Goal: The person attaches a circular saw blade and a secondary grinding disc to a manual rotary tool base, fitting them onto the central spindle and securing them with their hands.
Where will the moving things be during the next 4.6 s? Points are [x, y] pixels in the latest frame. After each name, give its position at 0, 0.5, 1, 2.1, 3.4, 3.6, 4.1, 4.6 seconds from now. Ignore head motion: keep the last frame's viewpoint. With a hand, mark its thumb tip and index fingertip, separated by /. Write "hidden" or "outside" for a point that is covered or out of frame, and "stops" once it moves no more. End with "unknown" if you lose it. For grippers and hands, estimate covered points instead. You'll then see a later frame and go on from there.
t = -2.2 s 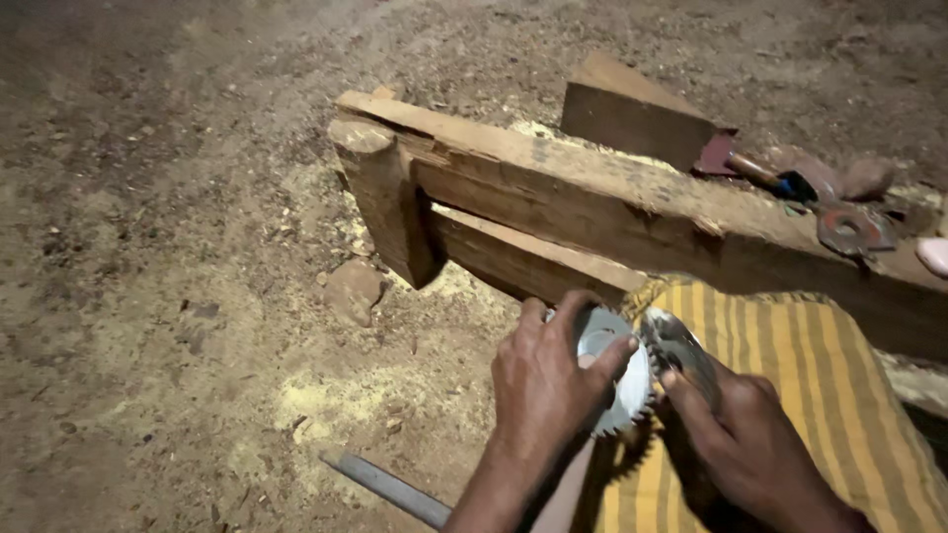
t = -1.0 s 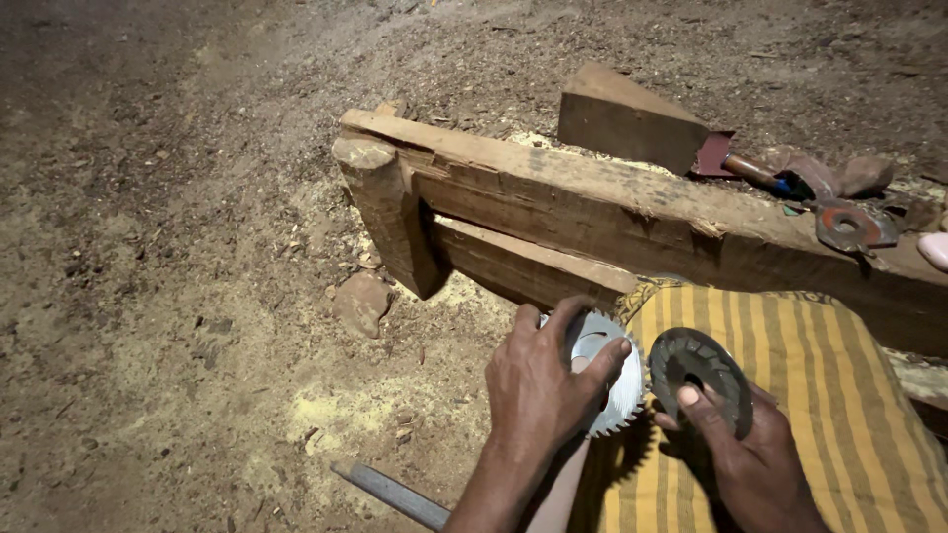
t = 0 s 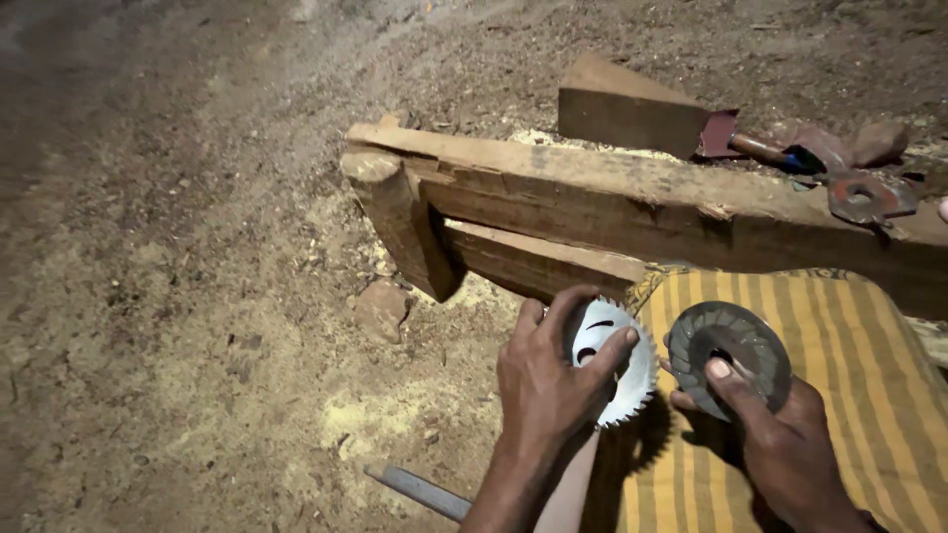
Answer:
dark grinding disc: [727, 361] [743, 364] [739, 367] [732, 367] [693, 347] [687, 348] [688, 346] [692, 352]
left hand: [633, 337]/[593, 295] [605, 337]/[577, 289] [611, 338]/[582, 290] [644, 346]/[602, 296] [625, 348]/[578, 294] [623, 344]/[578, 294] [618, 343]/[573, 289] [614, 342]/[572, 291]
right hand: [719, 370]/[699, 349] [735, 363]/[718, 345] [733, 367]/[715, 353] [731, 368]/[708, 371] [680, 365]/[669, 342] [675, 367]/[662, 339] [677, 368]/[671, 358] [679, 373]/[677, 370]

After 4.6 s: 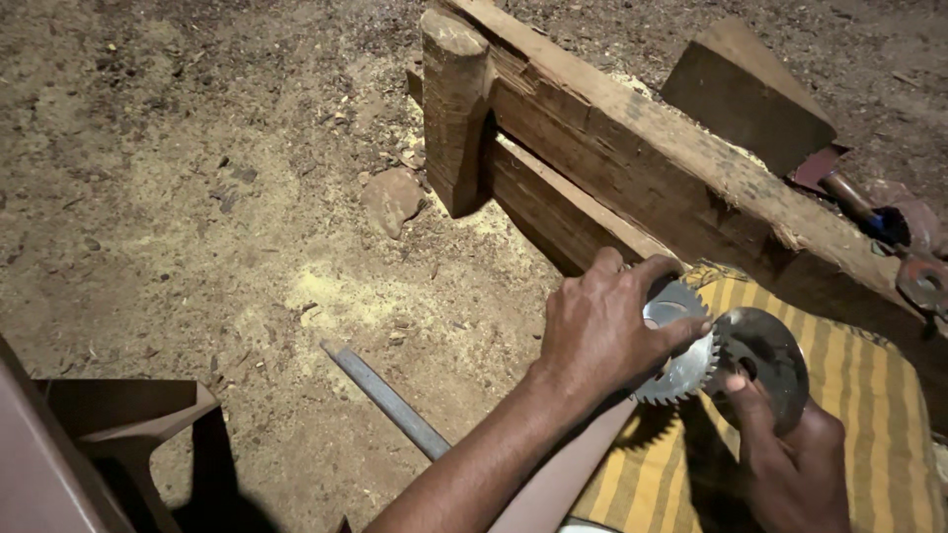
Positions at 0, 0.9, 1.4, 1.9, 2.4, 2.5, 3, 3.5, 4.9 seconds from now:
dark grinding disc: [757, 369] [742, 358] [743, 357] [752, 359] [758, 362] [756, 359] [750, 348] [748, 352] [750, 363]
right hand: [737, 383]/[728, 380] [729, 378]/[723, 363] [732, 376]/[722, 367] [735, 374]/[729, 361] [741, 375]/[735, 350] [742, 375]/[731, 356] [737, 368]/[726, 364] [734, 368]/[726, 359] [732, 372]/[720, 357]

